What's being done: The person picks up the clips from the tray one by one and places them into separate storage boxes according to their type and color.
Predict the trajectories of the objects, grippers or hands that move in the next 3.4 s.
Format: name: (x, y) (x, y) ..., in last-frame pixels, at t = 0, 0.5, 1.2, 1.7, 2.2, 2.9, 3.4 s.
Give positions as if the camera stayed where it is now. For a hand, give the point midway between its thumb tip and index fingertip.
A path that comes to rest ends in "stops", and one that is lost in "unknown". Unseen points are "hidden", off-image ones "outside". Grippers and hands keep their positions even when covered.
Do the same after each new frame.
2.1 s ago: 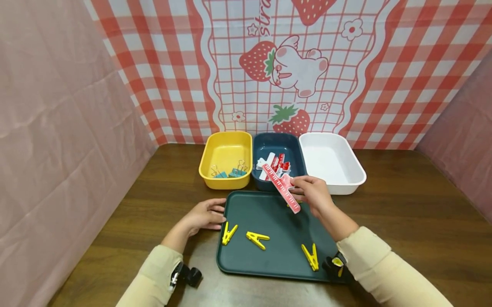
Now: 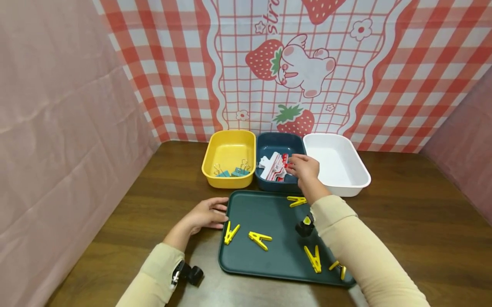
yellow clothespin: (297, 201) (297, 201) (297, 201) (297, 201) (297, 201) (291, 202) (285, 202)
right hand: (295, 157) (299, 159) (302, 168) (302, 177) (300, 191) (296, 200) (292, 204)

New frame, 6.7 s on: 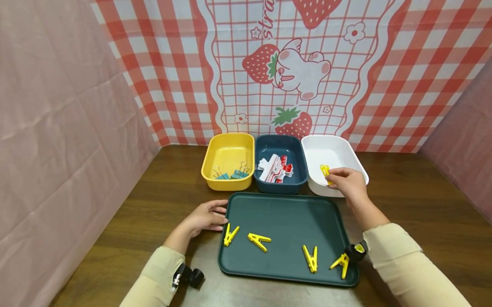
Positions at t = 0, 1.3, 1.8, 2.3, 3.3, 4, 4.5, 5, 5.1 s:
right hand: (331, 173) (331, 164) (328, 169) (325, 177) (318, 204) (312, 231) (309, 257) (311, 264) (309, 261)

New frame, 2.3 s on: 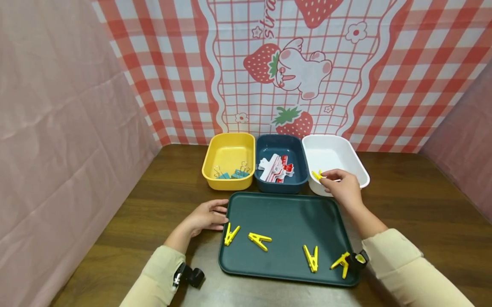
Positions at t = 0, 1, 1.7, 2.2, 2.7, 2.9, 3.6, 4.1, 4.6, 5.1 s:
yellow clothespin: (311, 259) (311, 259) (311, 259) (311, 258) (312, 257) (310, 255) (303, 237) (305, 225) (309, 213) (320, 195)
right hand: (325, 177) (319, 204) (312, 231) (310, 256) (311, 264) (310, 261) (303, 234) (307, 218) (310, 205) (323, 188)

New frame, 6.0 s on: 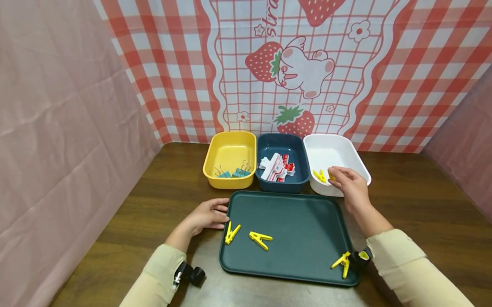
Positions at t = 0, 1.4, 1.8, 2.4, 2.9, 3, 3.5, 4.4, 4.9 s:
yellow clothespin: (331, 177) (322, 170) stops
right hand: (333, 168) (327, 160) (320, 163) (304, 174) (290, 186) (287, 189) (276, 205) (261, 235) (261, 242)

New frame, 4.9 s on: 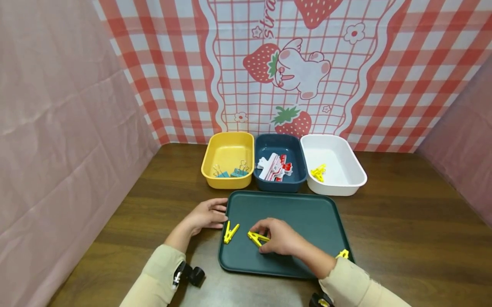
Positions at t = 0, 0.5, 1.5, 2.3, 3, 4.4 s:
yellow clothespin: (258, 238) (259, 237) (273, 220) (290, 203) (313, 179) (317, 173)
right hand: (260, 240) (264, 239) (277, 222) (295, 205) (317, 182) (332, 165)

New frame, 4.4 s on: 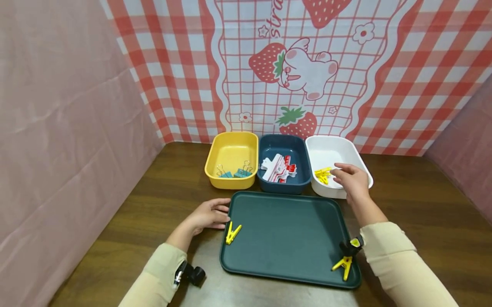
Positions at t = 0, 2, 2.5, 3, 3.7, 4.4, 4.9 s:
right hand: (338, 167) (289, 192) (269, 200) (245, 210) (237, 230) (241, 233) (248, 231)

